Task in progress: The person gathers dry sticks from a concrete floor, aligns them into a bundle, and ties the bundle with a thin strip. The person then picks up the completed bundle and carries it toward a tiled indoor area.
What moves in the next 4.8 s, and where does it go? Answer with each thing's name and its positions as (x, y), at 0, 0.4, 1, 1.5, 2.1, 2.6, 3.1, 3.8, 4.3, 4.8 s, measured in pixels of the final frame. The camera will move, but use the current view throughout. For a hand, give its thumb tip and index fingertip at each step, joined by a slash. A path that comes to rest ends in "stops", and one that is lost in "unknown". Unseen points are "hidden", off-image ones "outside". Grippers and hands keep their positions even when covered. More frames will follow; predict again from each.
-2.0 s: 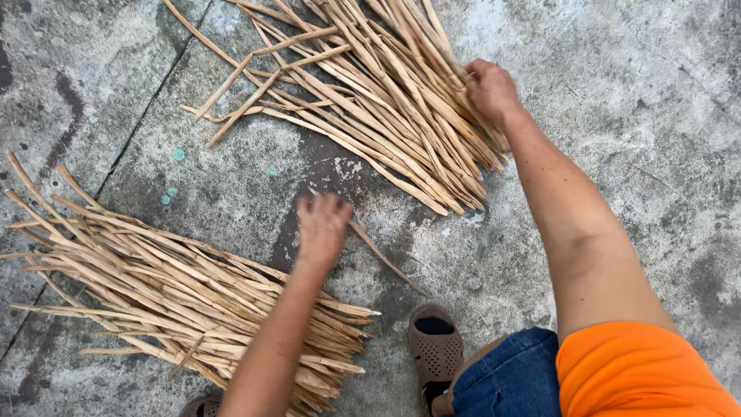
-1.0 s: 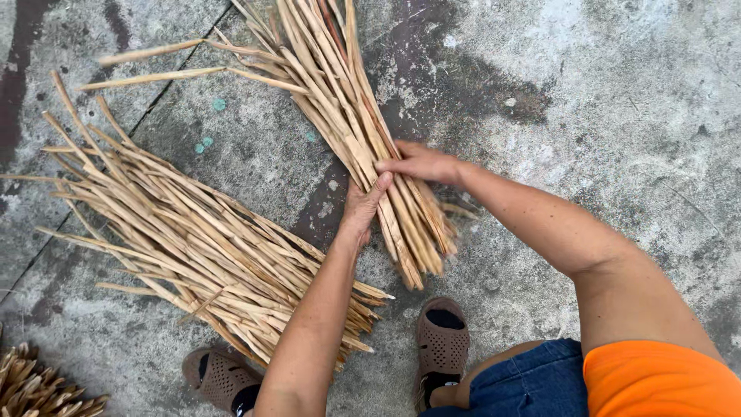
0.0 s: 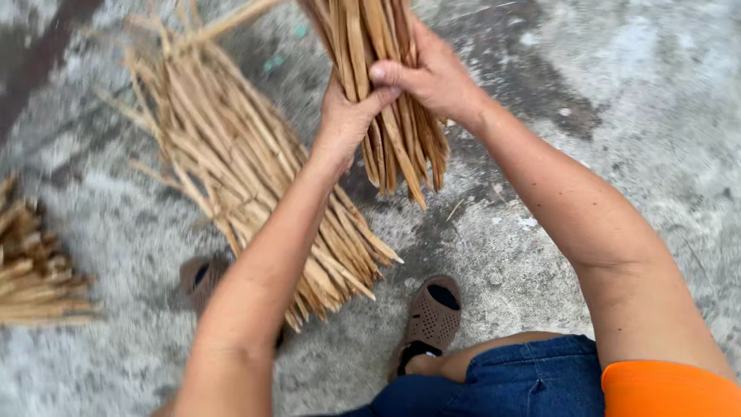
bundle of dry sticks: (373, 58) (243, 180) (257, 186) (253, 178) (254, 180) (265, 187) (267, 188) (184, 201) (356, 104) (371, 99)
thin brown tying strip: hidden hidden hidden (291, 221) (404, 92) (327, 112) (327, 112) (327, 112) (327, 112) (280, 80)
left hand: (391, 91)/(369, 66) (274, 210)/(247, 206) (305, 215)/(217, 217) (304, 214)/(223, 216) (295, 214)/(221, 223) (224, 225)/(214, 228) (258, 224)/(255, 209) (202, 250)/(242, 216) (345, 97)/(341, 90) (307, 76)/(300, 105)
right hand: (370, 77)/(377, 23) (262, 202)/(277, 170) (298, 207)/(310, 199) (307, 197)/(313, 196) (416, 61)/(407, 40) (298, 163)/(315, 124) (282, 177)/(294, 164) (228, 257)/(229, 162) (353, 129)/(375, 94) (411, 118)/(403, 126)

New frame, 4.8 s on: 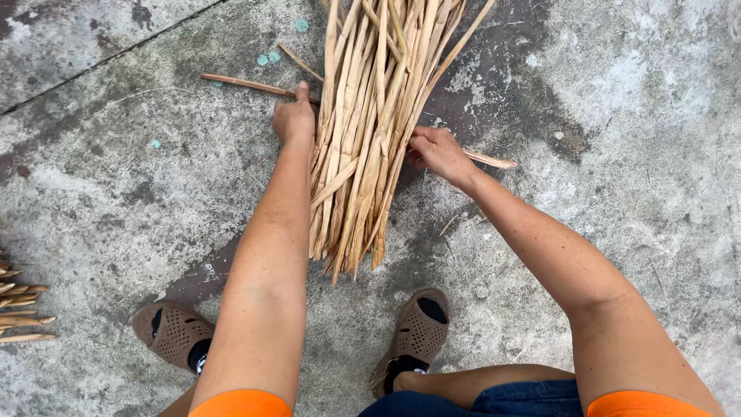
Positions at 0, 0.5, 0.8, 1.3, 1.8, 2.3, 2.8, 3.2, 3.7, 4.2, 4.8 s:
bundle of dry sticks: (370, 110) (370, 110) (370, 110) (395, 123) (413, 131) (404, 142) (406, 145) (403, 153) (398, 143) stops
thin brown tying strip: (284, 93) (273, 105) (300, 121) (370, 192) (379, 190) (345, 179) (341, 185) (334, 198) (336, 184) (359, 200) (363, 210)
left hand: (304, 81)/(293, 109) (299, 104)/(299, 105) (297, 107)/(307, 106) (355, 142)/(353, 125) (355, 153)/(359, 152) (387, 210)/(335, 157) (374, 198)/(351, 171) (376, 205)/(354, 180) (364, 188)/(357, 178) (370, 186)/(362, 182) (371, 184)/(369, 183)
right hand: (413, 137)/(402, 142) (445, 145)/(451, 129) (434, 164)/(435, 150) (380, 190)/(393, 175) (361, 165)/(353, 163) (342, 151)/(339, 171) (339, 166)/(339, 192) (327, 193)/(335, 215) (329, 180)/(340, 176) (359, 187)/(333, 159) (367, 191)/(381, 203)

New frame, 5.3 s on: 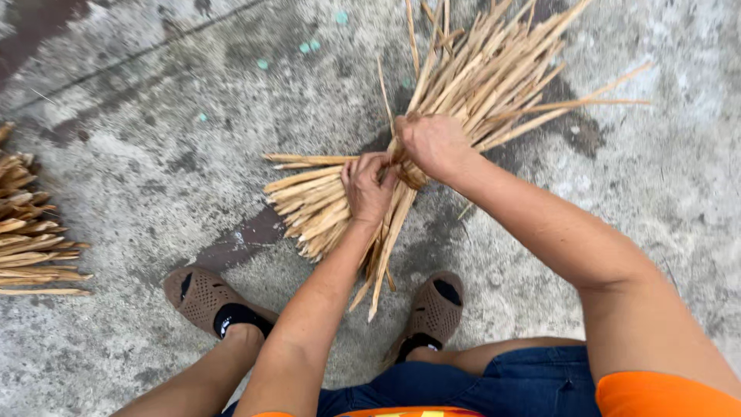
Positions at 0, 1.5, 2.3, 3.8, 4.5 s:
bundle of dry sticks: (440, 116) (433, 131) (428, 127) (422, 139) (422, 133)
left hand: (397, 169)/(391, 162) (403, 167)/(394, 159) (409, 172)/(400, 168) (403, 173)/(399, 165) (397, 185)/(392, 154)
right hand: (402, 146)/(414, 137) (380, 149)/(387, 158) (415, 132)/(407, 125) (424, 158)/(431, 165) (411, 170)/(416, 162)

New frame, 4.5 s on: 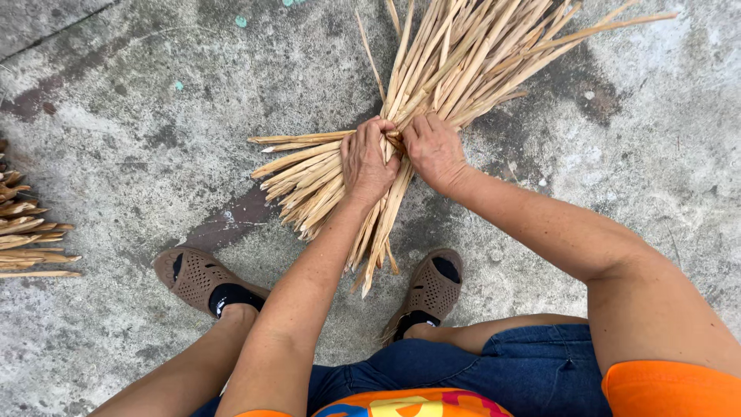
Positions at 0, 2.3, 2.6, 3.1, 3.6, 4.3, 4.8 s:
bundle of dry sticks: (423, 102) hidden outside outside outside hidden hidden
thin brown tying strip: (395, 139) hidden outside outside outside hidden hidden
right hand: (410, 142)/(415, 133) (337, 93)/(331, 92) (351, 129)/(343, 124) (363, 154)/(358, 147) (325, 160)/(318, 167) unknown

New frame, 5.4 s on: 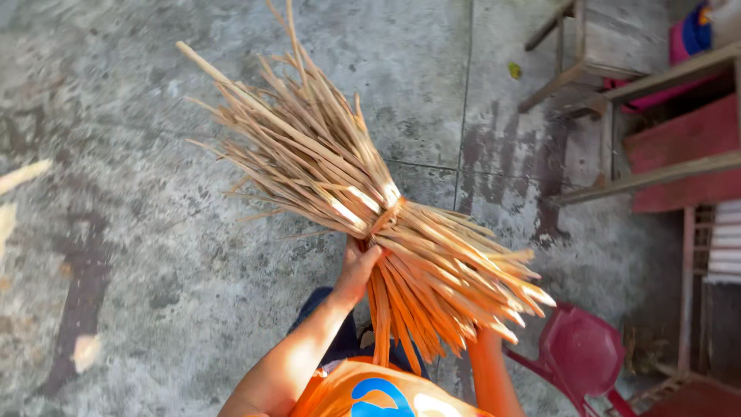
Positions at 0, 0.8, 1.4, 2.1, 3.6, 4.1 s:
bundle of dry sticks: (370, 208) (240, 54) outside outside outside outside
thin brown tying strip: (388, 217) (210, 51) outside outside outside outside
left hand: (383, 244)/(374, 220) (219, 59)/(235, 63) outside outside outside outside
right hand: (487, 282)/(474, 271) (354, 30)/(346, 34) outside outside outside outside

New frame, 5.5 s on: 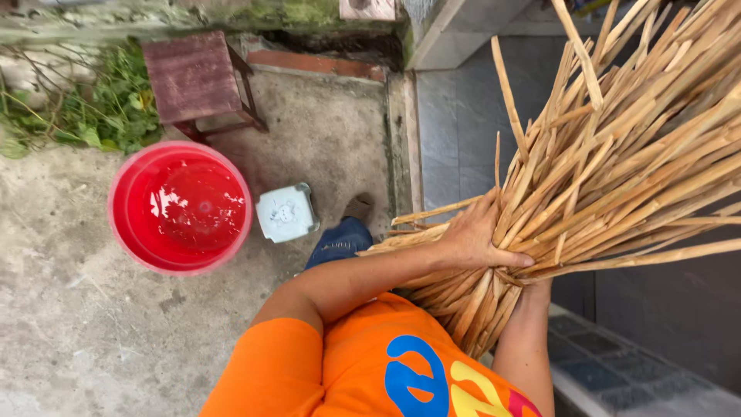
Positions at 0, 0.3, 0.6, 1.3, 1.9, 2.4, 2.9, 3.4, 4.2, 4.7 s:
bundle of dry sticks: (550, 208) (577, 171) (597, 149) (619, 163) outside outside outside outside outside outside
thin brown tying strip: (507, 276) (527, 230) (527, 202) (545, 211) (689, 236) (738, 256) outside outside outside outside
left hand: (526, 265)/(510, 186) (539, 222)/(557, 156) (563, 185)/(577, 148) (582, 206)/(589, 184) (714, 238)/outside outside outside outside outside outside
right hand: (544, 205)/(531, 186) (568, 164)/(556, 150) (573, 163)/(564, 152) (598, 197)/(593, 189) outside/(731, 226) outside outside outside outside outside

